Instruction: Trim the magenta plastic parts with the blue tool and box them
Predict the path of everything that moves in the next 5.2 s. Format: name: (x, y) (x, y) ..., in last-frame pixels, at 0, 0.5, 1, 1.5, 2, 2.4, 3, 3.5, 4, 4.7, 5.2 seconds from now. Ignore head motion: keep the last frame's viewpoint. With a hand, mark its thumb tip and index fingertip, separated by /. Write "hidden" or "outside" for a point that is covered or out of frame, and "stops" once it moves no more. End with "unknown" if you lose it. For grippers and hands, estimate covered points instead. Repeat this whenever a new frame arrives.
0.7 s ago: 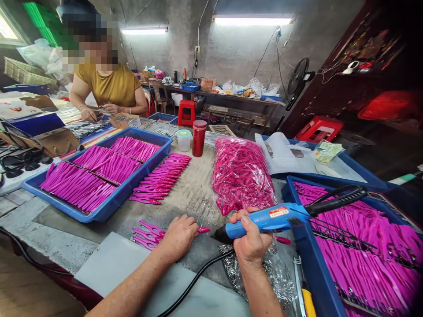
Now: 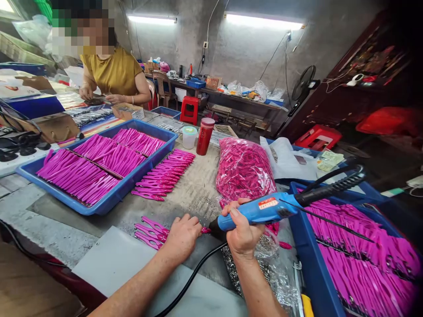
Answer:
blue electric screwdriver: (258, 210) (250, 206) (248, 206) (219, 180) (243, 198) (277, 219) stops
magenta plastic part: (200, 231) (201, 231) (200, 231) (201, 232) (200, 230) (197, 221) (196, 215) (194, 217) (191, 225) (192, 222) (195, 223)
left hand: (199, 231)/(197, 235) (199, 232)/(198, 235) (199, 232)/(197, 236) (199, 231)/(198, 236) (199, 231)/(197, 236) (196, 223)/(198, 226) (196, 217)/(197, 222) (194, 220)/(195, 226) (188, 226)/(193, 229) (192, 222)/(191, 227) (195, 224)/(194, 228)
right hand: (234, 207)/(243, 203) (227, 204)/(235, 199) (225, 204)/(234, 200) (201, 192)/(207, 190) (219, 199)/(229, 197) (253, 212)/(259, 210) (258, 212)/(258, 210) stops

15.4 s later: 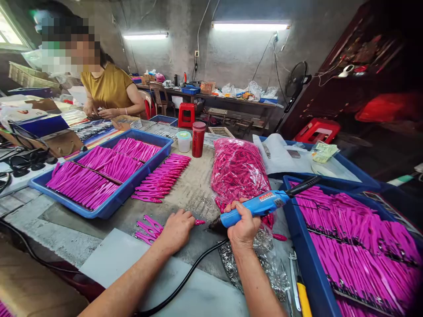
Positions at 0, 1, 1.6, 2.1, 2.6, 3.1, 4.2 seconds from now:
blue electric screwdriver: (256, 207) (258, 210) (257, 209) (257, 208) (248, 205) (222, 191) hidden
magenta plastic part: (193, 223) (185, 219) (184, 216) (184, 222) (190, 225) (193, 225) (194, 226)
left hand: (190, 225)/(190, 232) (187, 219)/(186, 225) (188, 216)/(185, 224) (187, 221)/(185, 227) (185, 225)/(187, 231) stops
right hand: (240, 204)/(244, 203) (243, 205)/(245, 204) (243, 204)/(245, 204) (243, 204)/(244, 204) (230, 202)/(236, 200) (204, 193)/(212, 189) unknown

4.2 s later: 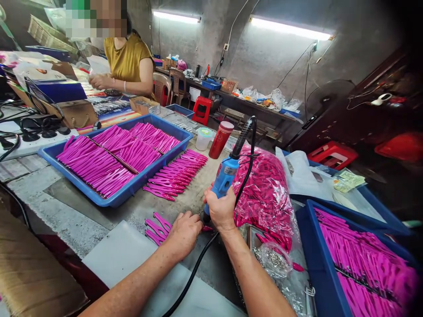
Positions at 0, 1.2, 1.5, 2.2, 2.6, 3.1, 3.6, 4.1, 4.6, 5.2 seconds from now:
magenta plastic part: (201, 228) (168, 227) (167, 227) (169, 230) (169, 230) (169, 230) (169, 230) hidden hidden hidden
magenta plastic part: hidden hidden hidden (160, 198) (165, 206) (177, 212) (185, 214) (196, 222) (201, 229) (200, 231)
left hand: (198, 228)/(198, 234) (170, 243)/(168, 249) (168, 240)/(171, 237) (162, 199)/(164, 201) (169, 205)/(167, 208) (180, 212)/(178, 214) (188, 215)/(186, 217) (197, 223)/(195, 225) (200, 229)/(198, 233) (199, 231)/(197, 236)

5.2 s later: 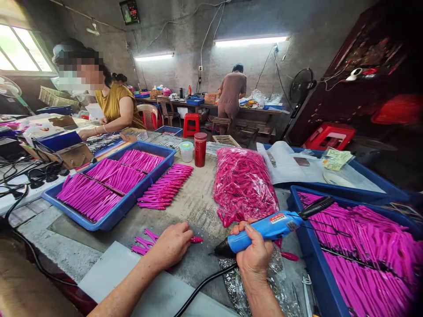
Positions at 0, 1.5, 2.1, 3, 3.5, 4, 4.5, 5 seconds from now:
blue electric screwdriver: (266, 229) (266, 228) (265, 227) (265, 227) (264, 227) (235, 206) (231, 205) (217, 198)
magenta plastic part: (190, 240) (193, 233) (194, 233) (194, 233) (196, 233) stops
left hand: (187, 240)/(188, 245) (193, 235)/(193, 238) (194, 236)/(194, 237) (194, 237)/(195, 236) (195, 237)/(195, 238) (197, 237)/(198, 239) stops
right hand: (247, 224)/(250, 222) (248, 223)/(251, 222) (248, 223)/(251, 222) (248, 223)/(250, 222) (243, 222)/(248, 220) (213, 206)/(223, 202) (210, 206)/(219, 201) (195, 207)/(205, 203)

